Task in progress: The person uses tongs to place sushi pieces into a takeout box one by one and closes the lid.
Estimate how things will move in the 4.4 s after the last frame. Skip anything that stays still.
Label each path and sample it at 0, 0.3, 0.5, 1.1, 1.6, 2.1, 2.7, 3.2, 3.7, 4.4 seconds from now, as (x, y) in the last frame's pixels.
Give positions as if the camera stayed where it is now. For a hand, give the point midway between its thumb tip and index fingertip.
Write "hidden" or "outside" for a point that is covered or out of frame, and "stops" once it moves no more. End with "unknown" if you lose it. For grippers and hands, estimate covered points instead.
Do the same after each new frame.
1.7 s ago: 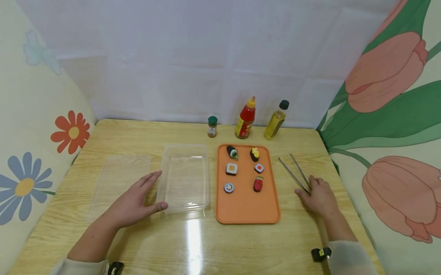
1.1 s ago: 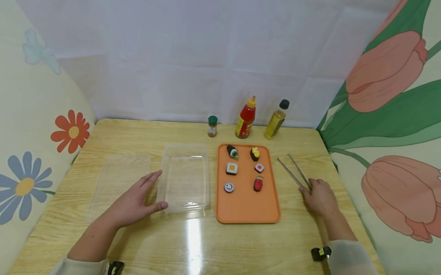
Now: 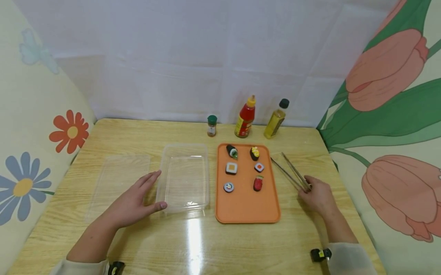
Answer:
metal tongs: (291, 173) (292, 172) (292, 171) (287, 167) (277, 167) (263, 165) (256, 164) (253, 162) stops
right hand: (287, 182) (287, 179) (287, 178) (281, 178) (271, 175) (258, 173) (250, 171) (247, 169) stops

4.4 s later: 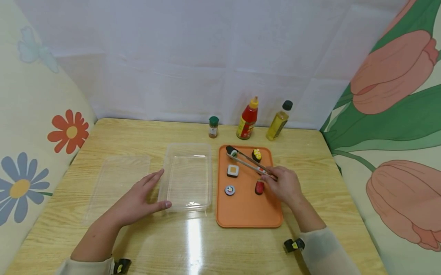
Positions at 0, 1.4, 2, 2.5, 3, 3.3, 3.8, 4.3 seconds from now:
metal tongs: (254, 164) (236, 161) (221, 163) (213, 164) (207, 163) (203, 162) (200, 162) (199, 162)
cone-shaped sushi hand roll: (232, 152) (207, 148) (194, 153) (188, 155) (182, 156) (180, 158) stops
right hand: (248, 172) (232, 169) (218, 170) (211, 170) (204, 169) (201, 166) (197, 164) (196, 164)

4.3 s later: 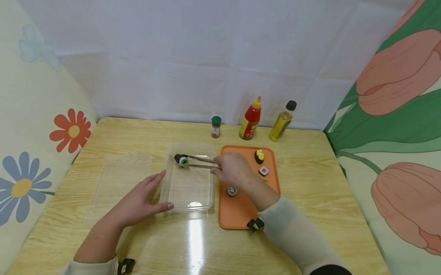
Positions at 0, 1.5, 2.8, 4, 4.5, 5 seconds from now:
metal tongs: (201, 163) (223, 169) (254, 175) (263, 180) (263, 180) (260, 175)
right hand: (198, 164) (221, 172) (251, 181) (259, 186) (259, 186) (259, 182)

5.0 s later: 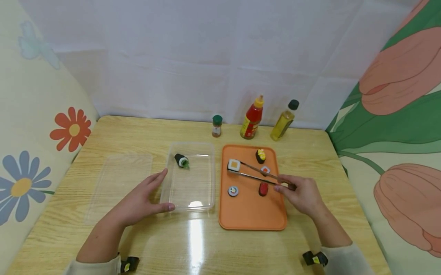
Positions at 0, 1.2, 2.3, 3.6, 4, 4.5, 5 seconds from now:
metal tongs: (262, 175) (244, 170) (218, 171) (204, 171) (204, 171) (208, 171) (219, 172)
square sushi with orange center: (234, 166) (210, 162) (186, 168) (178, 175) stops
right hand: (260, 182) (244, 175) (217, 173) (200, 170) (201, 170) (206, 169) (219, 172)

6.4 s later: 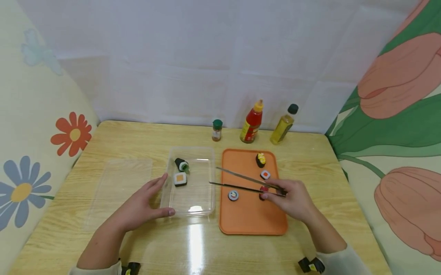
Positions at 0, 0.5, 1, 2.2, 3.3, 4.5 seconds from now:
metal tongs: (249, 183) (258, 189) (264, 194) (267, 201) (262, 188) (228, 187)
round white sushi roll: (233, 196) (233, 196) (233, 196) (234, 193) (226, 180) (193, 185)
right hand: (248, 189) (256, 194) (261, 200) (263, 206) (261, 193) (228, 189)

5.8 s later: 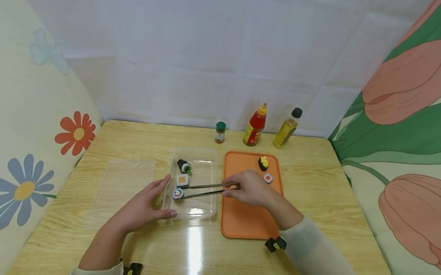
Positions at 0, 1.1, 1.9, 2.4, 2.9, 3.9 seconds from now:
metal tongs: (209, 190) (208, 189) (217, 188) (224, 187) (234, 184) (257, 179)
right hand: (208, 188) (207, 187) (217, 188) (224, 189) (234, 189) (255, 186)

